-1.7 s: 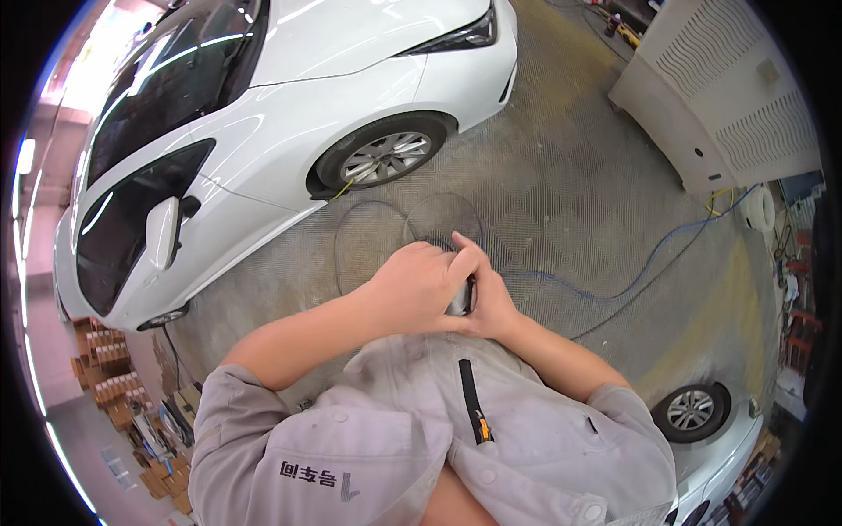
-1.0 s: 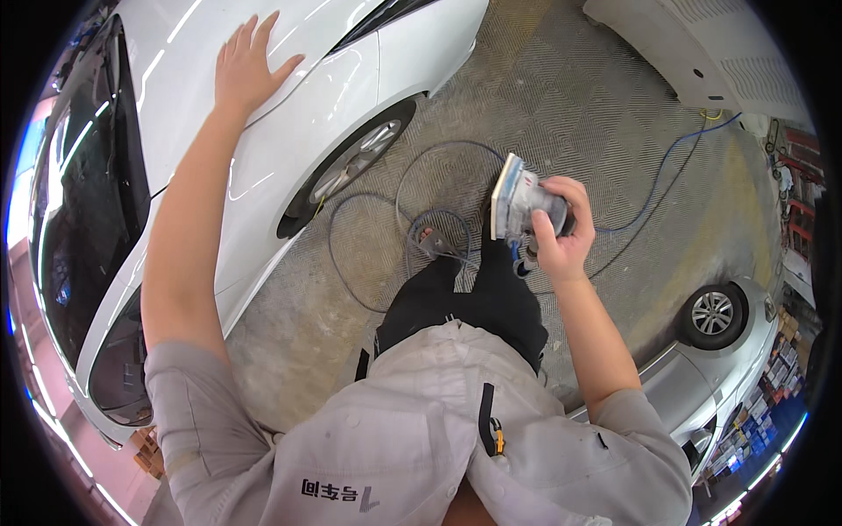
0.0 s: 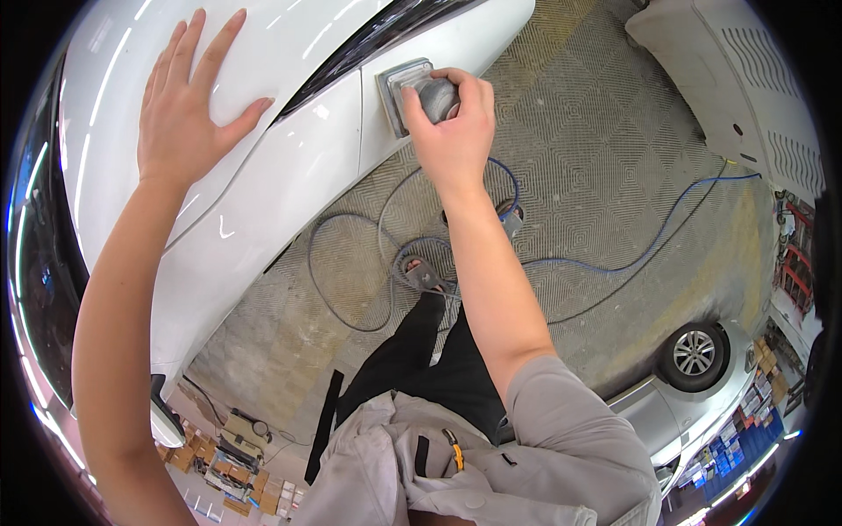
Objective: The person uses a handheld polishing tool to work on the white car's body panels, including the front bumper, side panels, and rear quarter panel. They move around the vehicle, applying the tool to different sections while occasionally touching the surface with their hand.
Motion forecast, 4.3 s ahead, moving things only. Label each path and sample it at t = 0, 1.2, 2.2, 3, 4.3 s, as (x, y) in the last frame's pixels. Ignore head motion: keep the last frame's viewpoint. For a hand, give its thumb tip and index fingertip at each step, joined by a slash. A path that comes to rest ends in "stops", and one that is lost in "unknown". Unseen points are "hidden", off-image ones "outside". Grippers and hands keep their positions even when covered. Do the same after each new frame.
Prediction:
gray pneumatic sander with rectangular pad: (421, 97) (423, 91) (415, 105) (414, 127) (427, 142)
left hand: (253, 88)/(248, 13) (257, 102)/(240, 12) (255, 95)/(240, 6) (252, 93)/(237, 6) (253, 79)/outside
right hand: (408, 95)/(436, 77) (403, 87)/(440, 72) (397, 101)/(435, 88) (396, 122)/(431, 113) (410, 135)/(440, 132)

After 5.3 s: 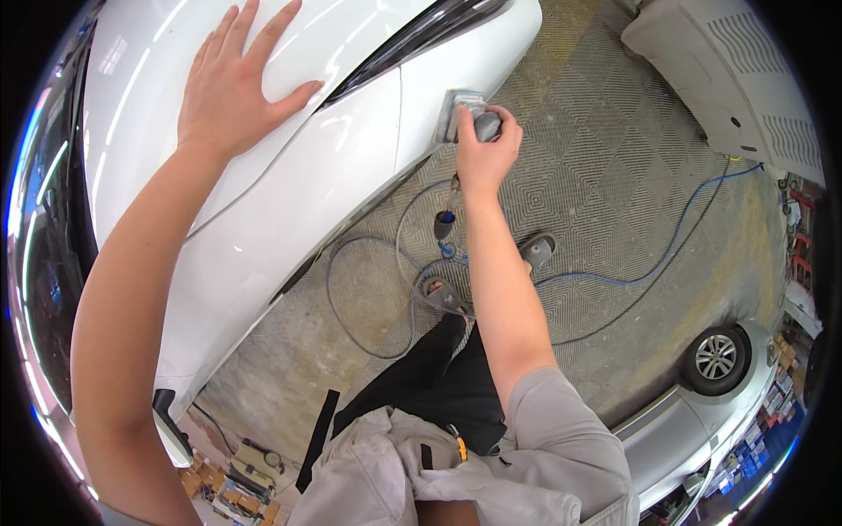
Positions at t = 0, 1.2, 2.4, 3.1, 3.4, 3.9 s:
gray pneumatic sander with rectangular pad: (474, 121) (452, 77) (492, 60) (497, 55) (494, 63) (509, 77)
left hand: (304, 72)/(303, 1) (297, 80)/(301, 5) (289, 83)/(295, 8) stops
right hand: (459, 111)/(486, 108) (433, 71)/(466, 58) (475, 53)/(503, 44) (482, 45)/(512, 40) (477, 55)/(505, 53) (499, 63)/(521, 68)

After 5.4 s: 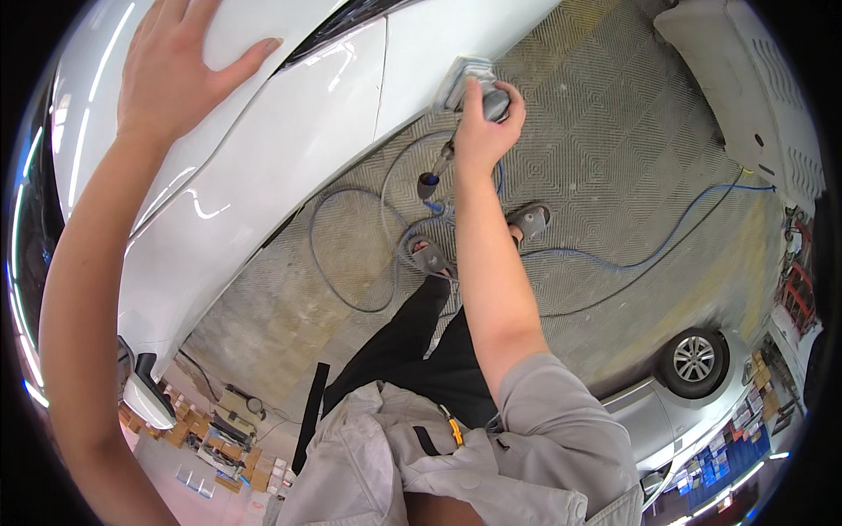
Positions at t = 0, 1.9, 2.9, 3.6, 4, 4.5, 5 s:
gray pneumatic sander with rectangular pad: (476, 92) (414, 134) (440, 117) (460, 111) (476, 94) (427, 147) (447, 183)
right hand: (469, 83)/(493, 85) (400, 131)/(429, 130) (438, 109)/(454, 113) (463, 101)/(472, 106) (473, 81)/(490, 85) (416, 138)/(442, 129) (446, 173)/(464, 164)

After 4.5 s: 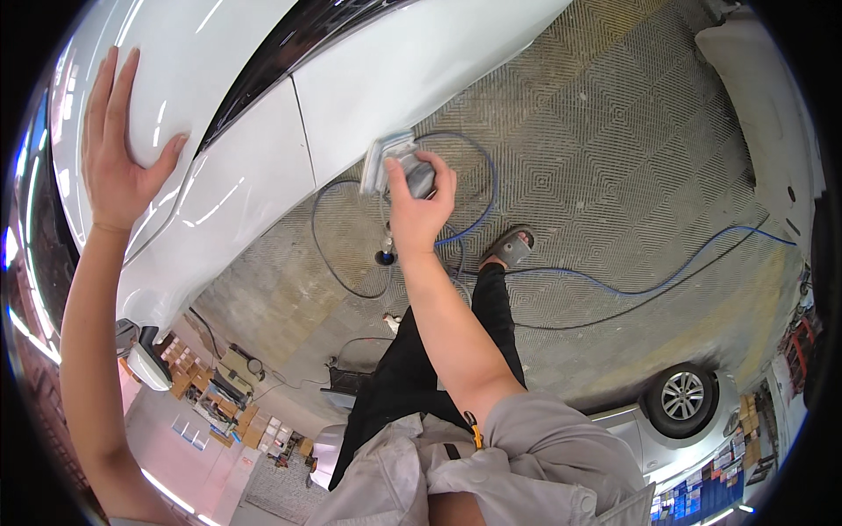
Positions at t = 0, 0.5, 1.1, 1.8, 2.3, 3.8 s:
gray pneumatic sander with rectangular pad: (400, 170) (425, 204) (624, 325) (385, 303) (291, 313) (220, 356)
left hand: (170, 121)/(137, 52) (196, 106)/(163, 33) (397, 372)/(392, 357) (349, 400)/(349, 394) (309, 409)/(311, 405) (293, 402)/(297, 403)
right hand: (389, 160)/(419, 151) (421, 196)/(446, 184) (649, 321)/(628, 311) (352, 303)/(375, 282) (291, 319)/(290, 307) (215, 353)/(220, 355)

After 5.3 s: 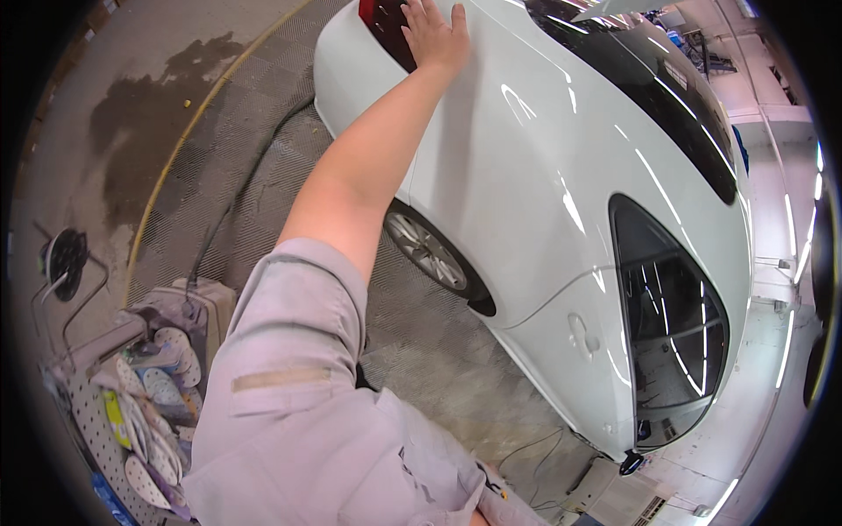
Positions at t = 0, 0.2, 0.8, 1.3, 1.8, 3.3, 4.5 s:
gray pneumatic sander with rectangular pad: hidden hidden (499, 463) hidden hidden (386, 471) (460, 437)
left hand: (456, 18)/(414, 3) (448, 59)/(412, 40) (435, 250)/(407, 240) (272, 296)/(262, 303) (285, 360)/(282, 358) (338, 374)/(329, 361) (395, 416)/(404, 405)
right hand: (479, 453)/(475, 454) (475, 461)/(468, 463) (508, 450)/(497, 453) (453, 439)/(451, 435) (428, 444)/(427, 445) (401, 473)/(389, 472) (469, 440)/(461, 440)

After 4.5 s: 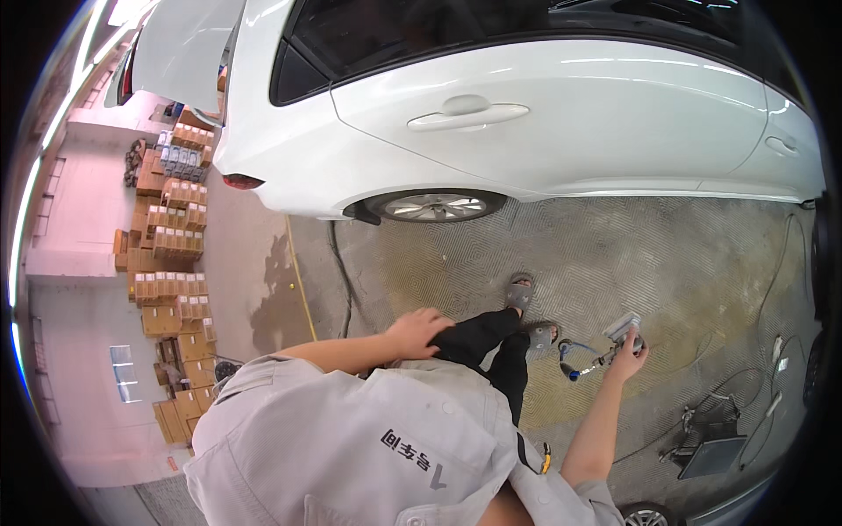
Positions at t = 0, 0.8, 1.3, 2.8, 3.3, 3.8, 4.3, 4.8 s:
gray pneumatic sander with rectangular pad: (626, 333) (627, 374) (608, 388) (581, 264) (550, 225) (535, 204) stops
left hand: (444, 349)/(449, 333) (544, 445)/(544, 439) (507, 419)/(512, 413) (384, 337)/(387, 335) (406, 301)/(425, 301) (407, 297)/(424, 297) stops
right hand: (634, 329)/(636, 335) (629, 368)/(640, 371) (607, 386)/(622, 388) (590, 265)/(592, 267) (552, 223)/(557, 226) (539, 204)/(545, 204) stops

